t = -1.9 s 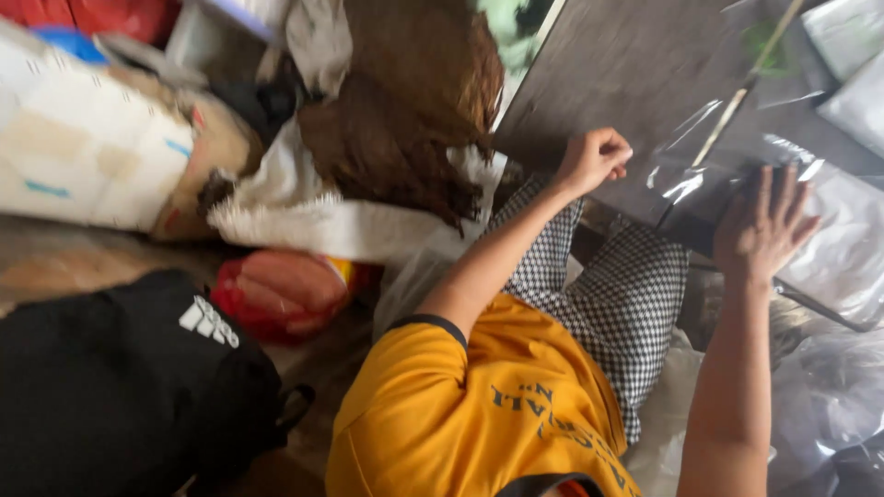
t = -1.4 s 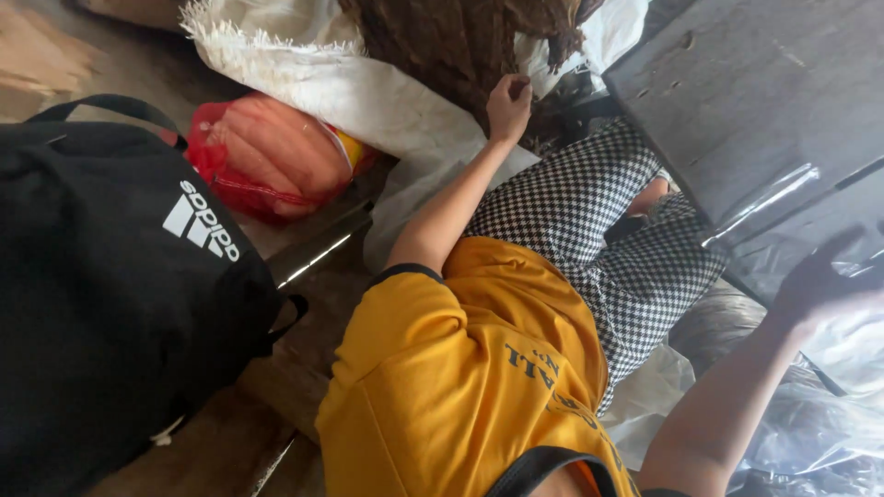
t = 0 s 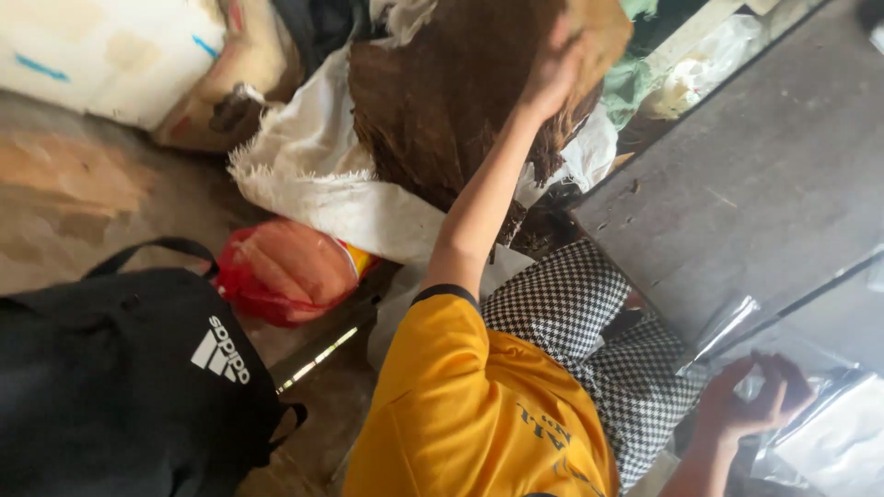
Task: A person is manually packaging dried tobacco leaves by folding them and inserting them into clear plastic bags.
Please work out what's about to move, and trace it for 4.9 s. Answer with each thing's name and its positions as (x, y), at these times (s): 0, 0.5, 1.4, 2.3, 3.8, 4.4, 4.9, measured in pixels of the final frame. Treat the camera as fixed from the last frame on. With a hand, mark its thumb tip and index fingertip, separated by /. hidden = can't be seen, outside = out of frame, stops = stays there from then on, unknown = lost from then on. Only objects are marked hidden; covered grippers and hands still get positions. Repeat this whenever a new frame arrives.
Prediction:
golden dried tobacco leaf: (597, 41) outside (792, 237) (792, 237) hidden hidden hidden
wrinkled tan tobacco leaf: hidden hidden hidden (437, 92) (791, 255) (778, 246) (778, 246)
left hand: (586, 49)/(586, 27) (638, 231)/(687, 241) (495, 190)/(491, 181) (443, 146)/(454, 139) (694, 228)/(725, 234) (652, 196)/(630, 175) (741, 158)/(714, 180)
right hand: (751, 355)/(760, 343) outside (848, 380)/outside (810, 382)/(845, 386) outside/(868, 351) (783, 373)/(802, 359) (704, 352)/(705, 337)

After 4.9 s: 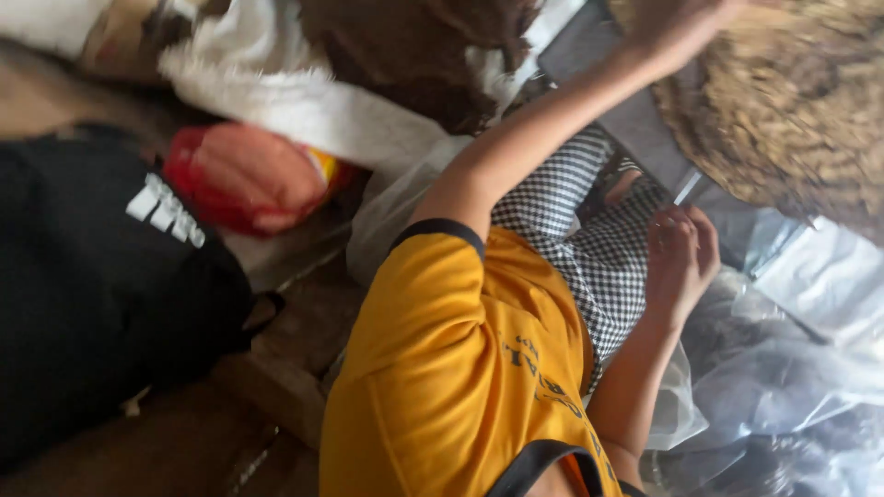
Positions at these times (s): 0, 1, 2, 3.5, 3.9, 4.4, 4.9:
reddish-brown tobacco leaf: (414, 48) (584, 46) (676, 118) outside outside stops
left hand: outside/(709, 26) (483, 102)/(482, 80) (557, 153)/(571, 114) outside (399, 55)/(361, 26) outside outside
right hand: (686, 224)/(689, 210) (610, 119)/(620, 98) (693, 203)/(731, 184) (663, 158)/(702, 126) (669, 156)/(703, 119) (675, 160)/(709, 131) (668, 159)/(706, 135)

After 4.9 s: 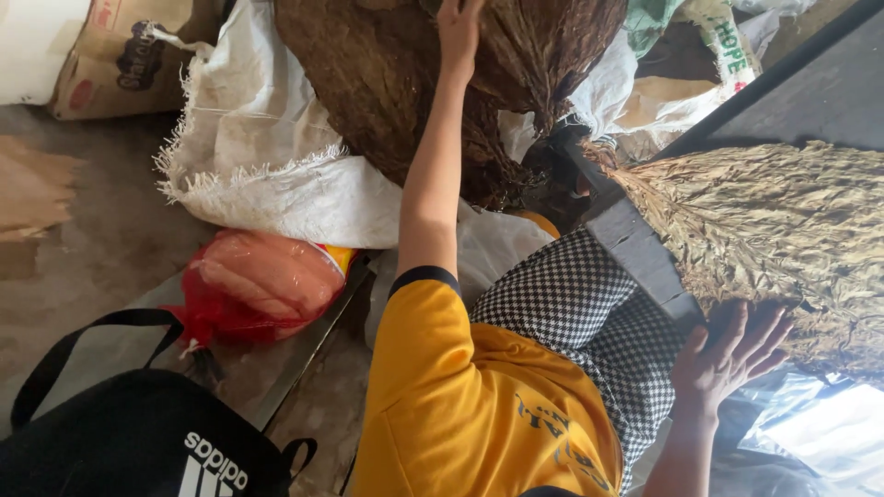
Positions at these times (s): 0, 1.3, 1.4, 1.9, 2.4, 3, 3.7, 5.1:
wrinkled tan tobacco leaf: (773, 248) (773, 248) (773, 248) (773, 248) (773, 248) (719, 215) (773, 265) (766, 232)
brown dried tobacco leaf: hidden (752, 183) (764, 217) (845, 259) (844, 267) outside (397, 86) (397, 86)
left hand: outside (699, 204)/(740, 200) (663, 219)/(704, 226) (800, 182)/(850, 201) (749, 163)/(796, 176) (315, 120)/(307, 100) (635, 203)/(638, 186) (724, 268)/(805, 283)
right hand: (706, 324)/(747, 296) outside outside/(868, 277) outside outside (867, 315)/outside outside (682, 306)/(727, 277)

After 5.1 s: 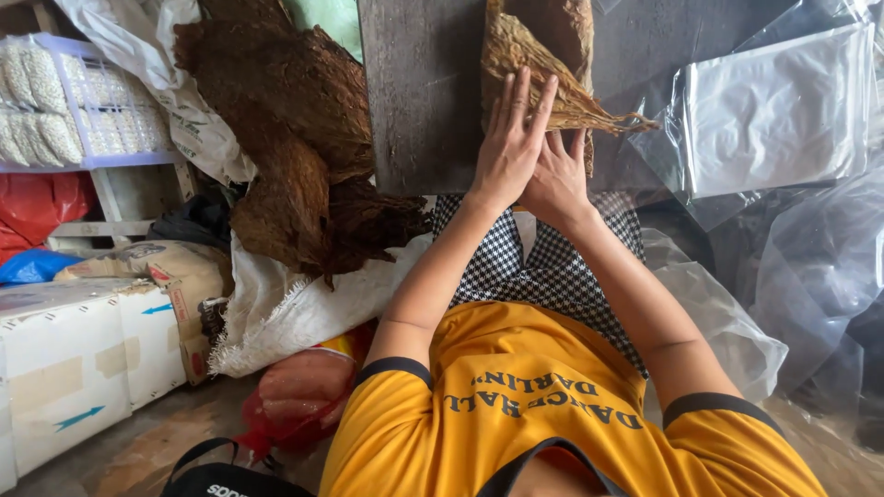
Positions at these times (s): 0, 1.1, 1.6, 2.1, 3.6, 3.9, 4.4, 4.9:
wrinkled tan tobacco leaf: (539, 72) (526, 50) (546, 50) (542, 53) (545, 100) (551, 114) (534, 125) (520, 109)
left hand: (527, 124)/(554, 82) (546, 133)/(514, 91) (543, 128)/(534, 79) (541, 105)/(529, 80) (525, 137)/(542, 115) (522, 154)/(542, 127) (506, 166)/(523, 143) (500, 138)/(493, 121)
right hand: (511, 178)/(518, 131) (561, 79)/(536, 50) (587, 96)/(566, 57) (586, 104)/(575, 93) (586, 138)/(571, 113) (577, 152)/(571, 125) (577, 166)/(567, 141) (555, 112)/(561, 98)

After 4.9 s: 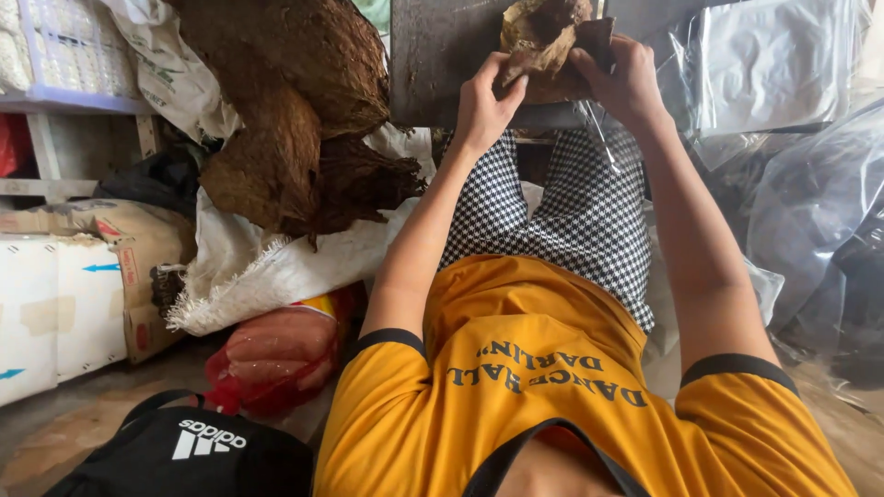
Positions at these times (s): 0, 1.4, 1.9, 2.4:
wrinkled tan tobacco leaf: (550, 48) (507, 61) (506, 38) (472, 85)
left hand: (524, 83)/(520, 63) (436, 74)/(444, 61) (499, 80)/(527, 90) (512, 169)/(535, 160)
right hand: (579, 61)/(585, 48) (466, 103)/(502, 50) outside (574, 30)/outside

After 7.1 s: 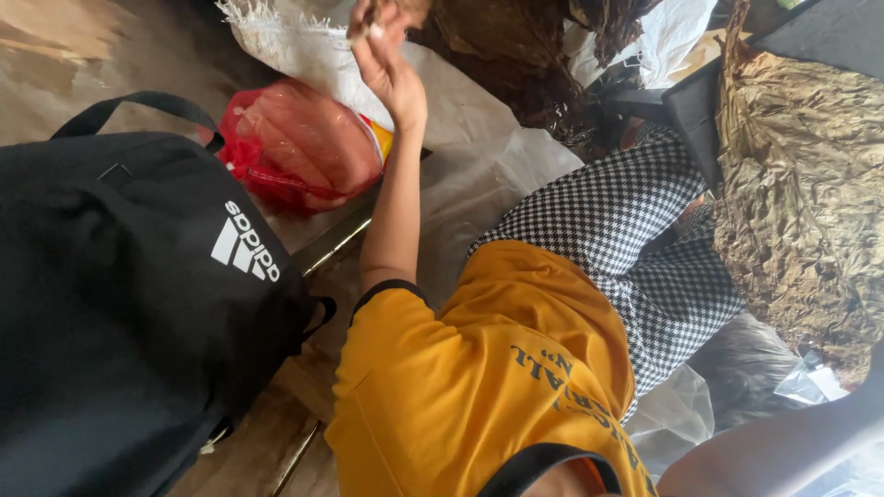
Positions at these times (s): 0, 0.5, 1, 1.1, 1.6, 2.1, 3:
brown dried tobacco leaf: (463, 28) (466, 46) (460, 65) (460, 65) (625, 88) (819, 278) (816, 310)
left hand: (384, 34)/(376, 8) (518, 130)/(524, 109) (496, 103)/(511, 108) (492, 94)/(510, 99) (615, 148)/(658, 134) (766, 281)/(808, 299) (735, 208)/(775, 259)

